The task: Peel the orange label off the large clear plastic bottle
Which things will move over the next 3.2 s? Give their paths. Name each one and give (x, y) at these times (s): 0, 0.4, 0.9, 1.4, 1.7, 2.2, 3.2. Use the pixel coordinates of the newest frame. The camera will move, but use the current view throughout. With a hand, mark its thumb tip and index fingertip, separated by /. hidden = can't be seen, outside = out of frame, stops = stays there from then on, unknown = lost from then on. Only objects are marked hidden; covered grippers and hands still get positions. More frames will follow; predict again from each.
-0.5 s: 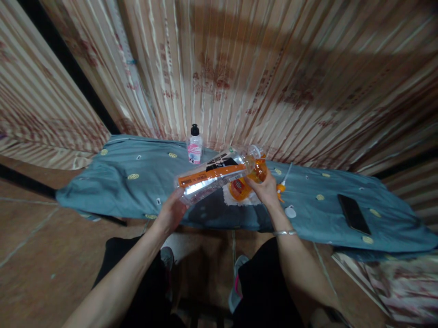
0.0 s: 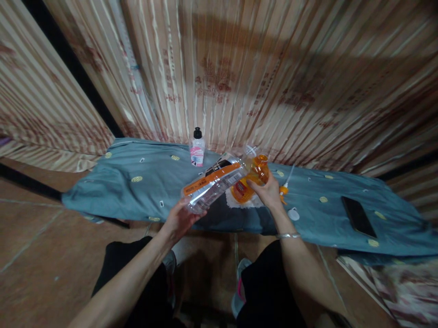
large clear plastic bottle with orange label: (215, 182) (204, 170) (197, 161) (188, 168) (188, 168) (192, 161) (185, 172)
left hand: (192, 197)/(198, 190) (183, 192)/(189, 185) (181, 192)/(189, 180) (193, 202)/(195, 187) (201, 205)/(193, 189) (200, 189)/(184, 177) (191, 196)/(177, 185)

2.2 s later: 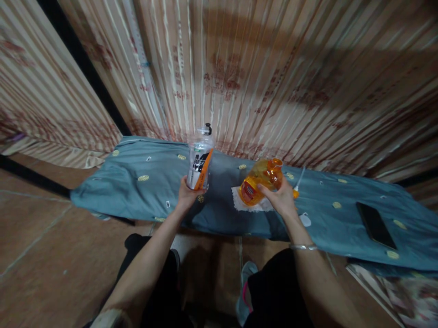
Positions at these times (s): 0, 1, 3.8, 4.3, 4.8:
large clear plastic bottle with orange label: (200, 161) (192, 173) stops
orange pump head with dip tube: (296, 194) (296, 194) outside outside (286, 152)
left hand: (207, 190)/(191, 177) (198, 197)/(183, 185) (266, 194)/(255, 169) unknown
right hand: (257, 184)/(266, 172) (255, 184)/(265, 171) outside outside (291, 149)/(283, 141)

